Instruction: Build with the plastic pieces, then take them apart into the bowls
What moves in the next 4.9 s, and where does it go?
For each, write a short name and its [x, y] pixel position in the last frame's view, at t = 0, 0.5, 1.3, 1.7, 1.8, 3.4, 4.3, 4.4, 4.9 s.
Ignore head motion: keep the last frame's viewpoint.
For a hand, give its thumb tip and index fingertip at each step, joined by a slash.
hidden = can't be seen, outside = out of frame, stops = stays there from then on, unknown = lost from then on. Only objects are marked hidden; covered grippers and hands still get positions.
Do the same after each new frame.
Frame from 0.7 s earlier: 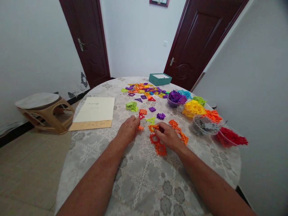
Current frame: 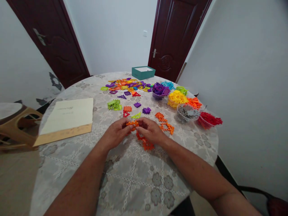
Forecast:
orange perforated square piece: [132, 125] [128, 121] [133, 126] [128, 121] [128, 122] [135, 125] [193, 101] [192, 101] [194, 102]
orange perforated square piece: [170, 128] [170, 127] [136, 134] [130, 125] [130, 125] [136, 125] [193, 101] [192, 101] [194, 102]
orange grid square piece: [148, 145] [148, 145] [148, 145] [145, 143] [145, 145] [136, 125] [193, 101] [192, 101] [194, 103]
left hand: [134, 125]/[133, 126] [129, 124]/[129, 117] [138, 130]/[141, 123] [131, 122]/[129, 116] [131, 122]/[130, 116] unknown
right hand: [137, 126]/[135, 121] [171, 131]/[169, 126] [138, 131]/[134, 128] [147, 149]/[145, 141] [147, 151]/[144, 142] [135, 128]/[136, 122] [199, 104]/[197, 99] [198, 105]/[197, 99] [201, 99]/[199, 96]

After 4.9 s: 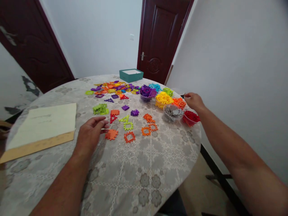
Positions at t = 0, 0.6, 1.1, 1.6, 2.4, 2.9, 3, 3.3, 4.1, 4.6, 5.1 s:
orange square ring piece: [146, 131] [146, 131] [146, 131] [146, 131] [146, 131] [146, 131] [146, 131] [146, 131] [146, 131] [141, 135] [135, 142]
red triangle piece: [113, 119] [113, 119] [113, 119] [113, 119] [112, 120] [111, 124] [118, 127] [153, 123] [192, 116] hidden hidden
purple plastic pieces: [135, 113] [134, 113] [137, 115] [137, 112] [140, 110] stops
left hand: [107, 121]/[106, 118] [106, 122]/[107, 120] [106, 123]/[107, 121] [103, 124]/[104, 122] [111, 136]/[112, 134] [112, 135]/[113, 132] [113, 135]/[113, 132] [115, 137]/[113, 129] [114, 137]/[114, 128] [115, 137]/[119, 126] [115, 138]/[118, 129]
right hand: [184, 100]/[183, 97] [135, 114]/[135, 109] [138, 115]/[138, 111] [136, 115]/[136, 107] [111, 125]/[114, 121] [117, 125]/[114, 127] [123, 129]/[118, 128] [157, 126]/[154, 121] [172, 122]/[169, 119] [144, 129]/[144, 124] [145, 122]/[143, 120]

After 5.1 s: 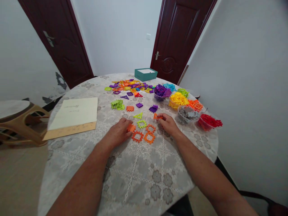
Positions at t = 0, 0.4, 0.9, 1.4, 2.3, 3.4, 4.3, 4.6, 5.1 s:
solid orange square piece: [131, 128] [132, 128] [130, 127] [132, 127] [149, 123] [153, 118] [146, 128] [138, 122] [128, 122]
red-orange square ring piece: [137, 137] [137, 137] [137, 137] [137, 137] [137, 137] [131, 121] [135, 126] [137, 128] [133, 129]
orange square ring piece: [149, 137] [149, 137] [149, 137] [149, 137] [149, 137] [149, 137] [149, 137] [150, 138] [151, 127]
left hand: [131, 132]/[133, 124] [130, 131]/[133, 123] [127, 130]/[132, 118] [129, 127]/[131, 119] [137, 141]/[137, 135] [130, 125]/[131, 121] [142, 128]/[141, 125] [134, 123]/[134, 123] [128, 122]/[129, 117]
right hand: [159, 120]/[156, 118] [161, 120]/[157, 117] [160, 121]/[157, 122] [147, 135]/[144, 131] [152, 124]/[151, 119] [156, 121]/[157, 117] [146, 129]/[144, 126] [152, 140]/[145, 136] [153, 129]/[152, 128]

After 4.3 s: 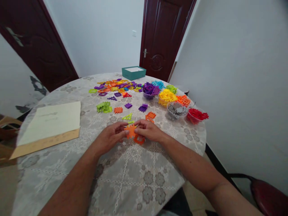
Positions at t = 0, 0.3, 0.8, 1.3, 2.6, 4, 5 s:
solid orange square piece: [131, 131] [120, 126] [114, 126] [123, 129] [123, 128] [135, 127] [132, 133]
orange square ring piece: [140, 139] [140, 139] [140, 128] [124, 131] [136, 128] [135, 129] [132, 134]
dark orange ring piece: hidden hidden [142, 132] hidden hidden [136, 129] [132, 134]
left hand: [129, 130]/[130, 127] [121, 126]/[121, 125] [115, 126]/[116, 119] [126, 129]/[128, 123] [126, 127]/[126, 120] [122, 129]/[120, 117] [123, 137]/[127, 129]
right hand: [135, 131]/[133, 127] [142, 141]/[134, 138] [143, 129]/[141, 128] [129, 135]/[123, 132] [139, 128]/[140, 127] [135, 129]/[135, 126] [134, 134]/[132, 131]

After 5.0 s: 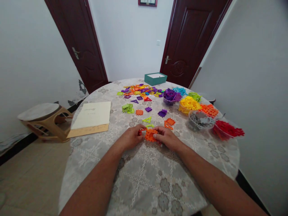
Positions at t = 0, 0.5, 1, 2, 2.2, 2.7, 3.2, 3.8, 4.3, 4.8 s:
solid orange square piece: [151, 135] [150, 134] [148, 131] [213, 102] [207, 106] [207, 108] hidden hidden hidden hidden
red-orange square ring piece: [145, 133] [150, 136] [148, 134] [212, 103] [207, 107] [207, 108] hidden hidden hidden hidden
orange square ring piece: [151, 136] [150, 135] [148, 132] [213, 103] [207, 106] [207, 108] hidden hidden hidden hidden
dark orange ring piece: [151, 136] [150, 135] [148, 133] [213, 103] [207, 106] [207, 108] hidden hidden hidden hidden
left hand: [143, 137]/[147, 130] [147, 135]/[152, 128] [151, 133]/[150, 123] [148, 126]/[145, 123] [148, 127]/[145, 123] [146, 127]/[144, 123] [145, 128]/[145, 124] [144, 131]/[146, 127] stops
right hand: [153, 136]/[151, 133] [153, 135]/[149, 132] [150, 135]/[148, 128] [214, 100]/[215, 102] [207, 104]/[211, 105] [213, 106]/[212, 104] [208, 104]/[205, 103] [171, 122]/[171, 115] [169, 123]/[169, 124] [168, 126]/[168, 127]

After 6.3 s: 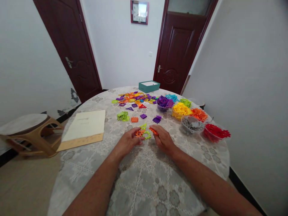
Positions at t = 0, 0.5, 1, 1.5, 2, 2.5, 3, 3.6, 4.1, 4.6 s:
small stack of orange pieces: [153, 131] [143, 137] [147, 138] [155, 134] [200, 111] [199, 113] stops
lime green square ring piece: [147, 135] [147, 135] [147, 135] [147, 135] [147, 135] [147, 135] [147, 135] [147, 135] [145, 134] [134, 133]
left hand: [146, 138]/[143, 128] [148, 141]/[148, 131] [147, 138]/[146, 130] [146, 135]/[144, 131] [146, 136]/[144, 133] [146, 137]/[144, 134] [143, 134]/[142, 132] [139, 134]/[139, 132] [140, 135]/[139, 132] [133, 134]/[133, 130]
right hand: [155, 135]/[147, 128] [148, 146]/[142, 131] [147, 138]/[145, 131] [156, 136]/[153, 131] [203, 112]/[200, 109] [205, 115]/[203, 111] [207, 115]/[204, 111] [157, 137]/[153, 130] [144, 140]/[143, 130] [145, 129]/[142, 124]

